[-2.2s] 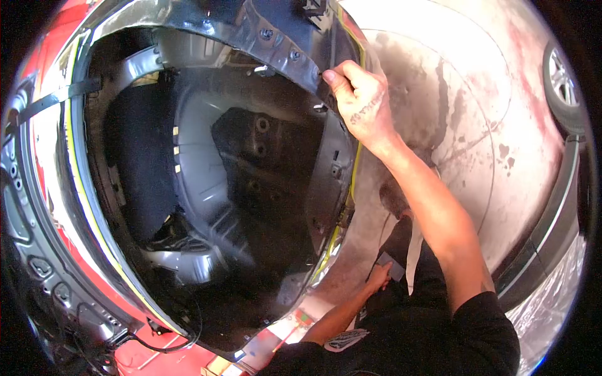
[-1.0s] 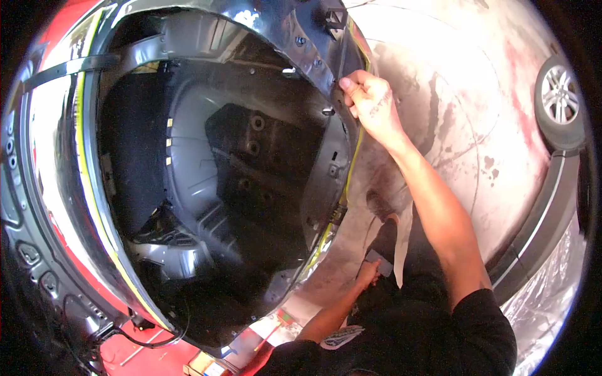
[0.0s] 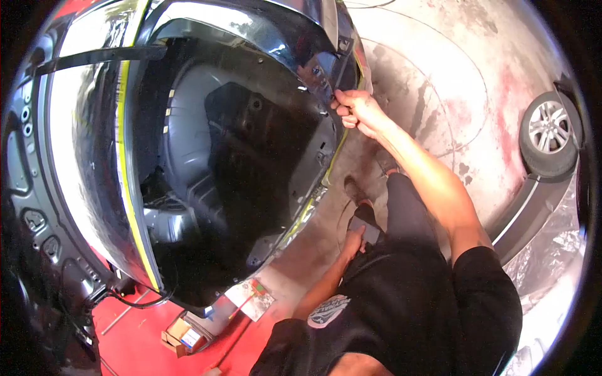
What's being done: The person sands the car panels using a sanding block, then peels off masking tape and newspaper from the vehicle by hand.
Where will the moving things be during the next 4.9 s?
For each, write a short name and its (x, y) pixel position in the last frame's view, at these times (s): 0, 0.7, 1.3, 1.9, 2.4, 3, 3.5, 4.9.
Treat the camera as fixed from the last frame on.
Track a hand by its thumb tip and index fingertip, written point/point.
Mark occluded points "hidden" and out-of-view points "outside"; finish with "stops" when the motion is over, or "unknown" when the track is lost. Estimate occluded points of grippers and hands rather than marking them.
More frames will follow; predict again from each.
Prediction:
gray rectangular sanding block: (364, 230) (361, 229) (349, 228) (313, 253) (288, 301) (275, 321) (283, 306) (238, 305)
left hand: (362, 226)/(363, 242) (358, 224)/(362, 237) (344, 225)/(352, 236) (307, 257)/(313, 243) (287, 308)/(286, 300) (274, 322)/(274, 314) (279, 310)/(284, 301) (237, 305)/(240, 303)
right hand: (337, 92)/(337, 107) (336, 98)/(343, 102) (334, 100)/(342, 100) (325, 180)/(330, 180) (292, 317)/(288, 313) (272, 320)/(270, 318) (239, 303)/(238, 301) (234, 293)/(234, 288)

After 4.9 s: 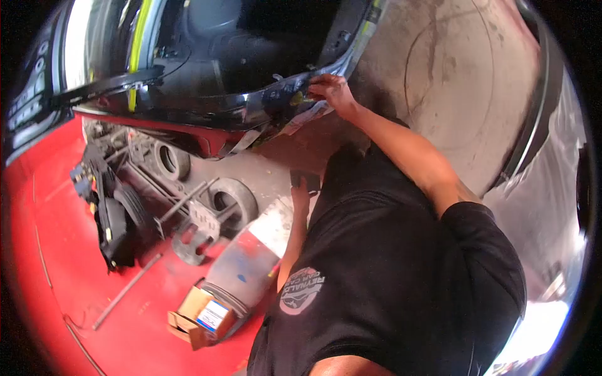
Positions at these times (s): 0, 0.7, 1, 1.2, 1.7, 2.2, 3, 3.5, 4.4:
gray rectangular sanding block: (305, 180) (283, 185) (283, 184) (282, 185) (280, 181) (283, 184) (286, 185) (287, 187) (295, 182)
left hand: (303, 176)/(307, 177) (283, 185)/(282, 190) (281, 184)/(281, 193) (280, 183)/(284, 192) (279, 181)/(279, 190) (282, 183)/(284, 190) (285, 183)/(287, 191) (285, 183)/(288, 190) (296, 179)/(297, 187)

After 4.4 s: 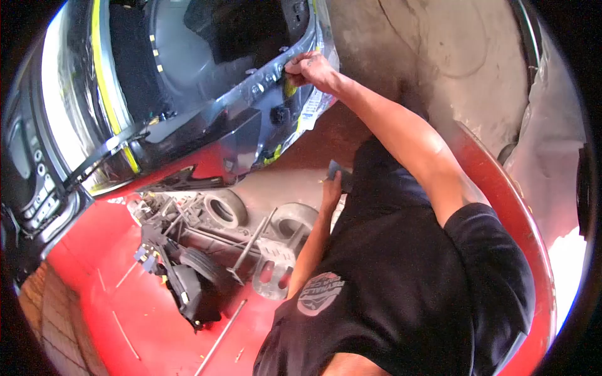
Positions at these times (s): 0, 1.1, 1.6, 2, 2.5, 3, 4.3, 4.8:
gray rectangular sanding block: (339, 175) hidden hidden (370, 158) stops
small dark piece of sandpaper: hidden (298, 53) (286, 68) (288, 67) (291, 66) (294, 65) hidden hidden
left hand: (338, 171)/(344, 180) (373, 149)/(371, 144) (374, 145)/(372, 138) (372, 153)/(371, 148) (373, 156)/(370, 157) stops
right hand: (287, 67)/(286, 71) (301, 59)/(295, 55) (295, 69)/(290, 69) (292, 63)/(292, 64) (350, 62)/(348, 58) (297, 68)/(293, 62) (294, 72)/(290, 66) (296, 73)/(289, 65)

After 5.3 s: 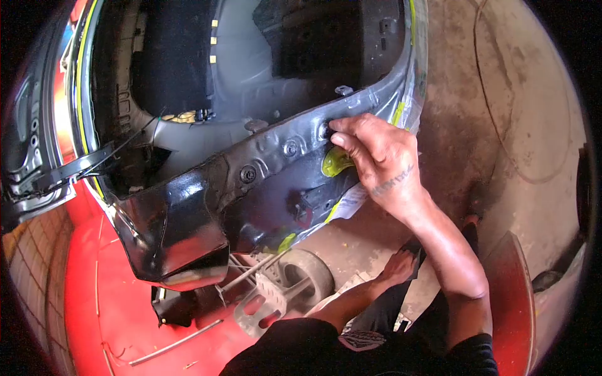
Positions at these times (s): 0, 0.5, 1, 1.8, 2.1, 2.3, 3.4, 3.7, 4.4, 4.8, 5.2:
gray rectangular sanding block: (411, 258) (413, 259) (412, 257) (414, 259) (412, 258) (411, 259) (361, 328) (348, 355) (306, 341) outside outside
left hand: (415, 258)/(413, 257) (417, 258)/(414, 257) (418, 258)/(414, 260) (421, 259)/(417, 259) (420, 258)/(415, 259) (419, 259)/(415, 259) (382, 297)/(383, 291) (374, 318)/(379, 309) (325, 323)/(323, 319) outside outside
right hand: (339, 144)/(340, 129) (346, 146)/(339, 129) (334, 144)/(349, 139) (335, 137)/(352, 143) (344, 144)/(358, 137) (345, 143)/(357, 137) (378, 196)/(378, 219) (378, 324)/(380, 316) (322, 335)/(326, 328) (400, 278)/(400, 270) (372, 301)/(373, 287)

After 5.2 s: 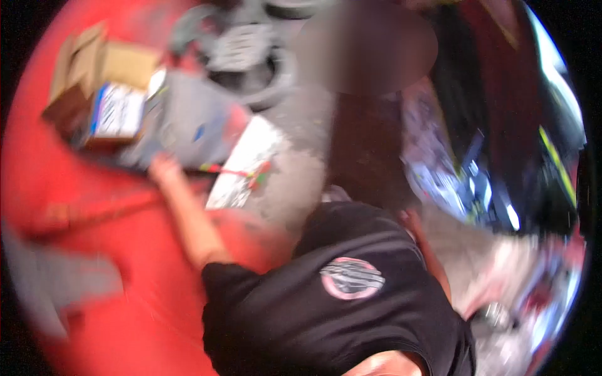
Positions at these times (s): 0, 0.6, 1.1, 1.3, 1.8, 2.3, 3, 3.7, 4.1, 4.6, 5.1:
left hand: (159, 153)/(163, 152) (137, 150)/(143, 146) (137, 144)/(147, 139) (142, 140)/(151, 141) (217, 147)/(221, 152) (367, 189)/(362, 190) (404, 208)/(398, 209) (408, 204)/(402, 202) (408, 211)/(404, 209) (432, 235)/(427, 231) (427, 230)/(425, 232)
right hand: (399, 214)/(402, 209) (393, 221)/(396, 218) (388, 220)/(389, 218) (394, 226)/(395, 223) (397, 231)/(400, 229) (415, 234)/(413, 233) (415, 260)/(413, 261) (420, 260)/(420, 259) (442, 267)/(439, 266) (449, 271)/(446, 272) (459, 276)/(458, 275)

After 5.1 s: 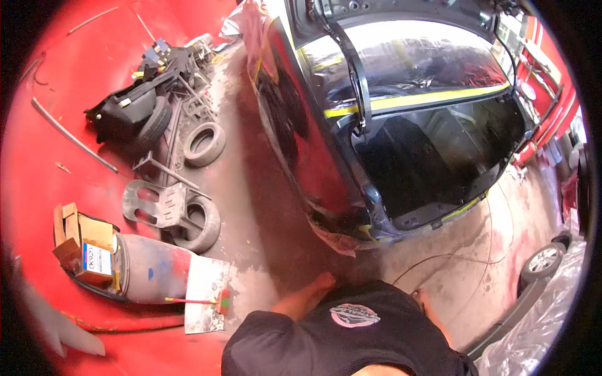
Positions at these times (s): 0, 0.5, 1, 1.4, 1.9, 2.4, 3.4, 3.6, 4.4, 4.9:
left hand: (333, 280)/(335, 282) (325, 284)/(323, 285) (336, 291)/(333, 292) (357, 293)/(354, 293) (360, 300)/(357, 298) (365, 298)/(363, 299) (384, 303)/(382, 300) (382, 307)/(382, 303) (416, 314)/(416, 314) (417, 316)/(417, 316)
right hand: (412, 295)/(412, 296) (401, 300)/(400, 302) (411, 301)/(411, 301) (431, 303)/(430, 305) (433, 299)/(432, 301) (435, 303)/(433, 305) (425, 303)/(424, 301) (419, 309)/(420, 306) (454, 296)/(449, 298) (450, 296)/(448, 297)

